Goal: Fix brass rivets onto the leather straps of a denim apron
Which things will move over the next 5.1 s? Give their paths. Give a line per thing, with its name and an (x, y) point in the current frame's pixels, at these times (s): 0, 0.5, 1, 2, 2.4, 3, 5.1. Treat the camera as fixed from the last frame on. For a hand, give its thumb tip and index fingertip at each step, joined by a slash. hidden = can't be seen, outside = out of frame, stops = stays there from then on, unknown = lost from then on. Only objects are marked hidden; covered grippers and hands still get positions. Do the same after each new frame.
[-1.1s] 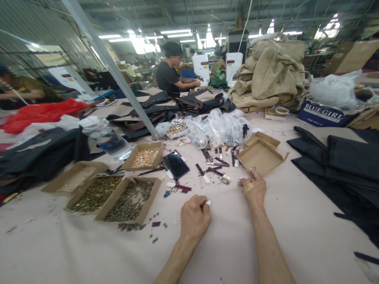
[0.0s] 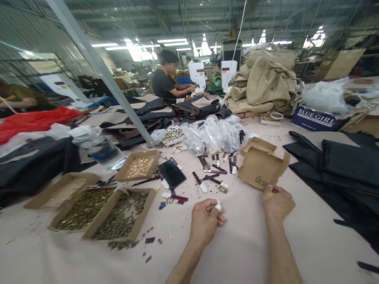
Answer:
shallow cardboard box with metal rings: (262, 169) (231, 180) (225, 187) (227, 188) (225, 189) (221, 187) (187, 151)
left hand: (221, 206)/(221, 205) (225, 182)/(223, 178) (212, 181)/(209, 176) (202, 216)/(207, 210) (167, 223)/(171, 218) (163, 213)/(168, 205) (193, 167)/(192, 164)
right hand: (270, 186)/(270, 188) (247, 189)/(248, 191) (243, 193)/(245, 195) (245, 199)/(249, 200) (243, 200)/(247, 201) (240, 195)/(243, 195) (242, 191)/(243, 190)

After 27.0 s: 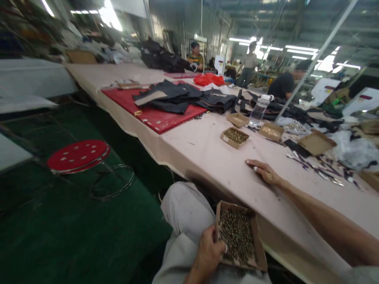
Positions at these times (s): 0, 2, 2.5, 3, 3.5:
right hand: (257, 175)/(250, 169) (264, 188)/(254, 183) (282, 189)/(277, 181) (267, 177)/(261, 168) (249, 202)/(238, 191)

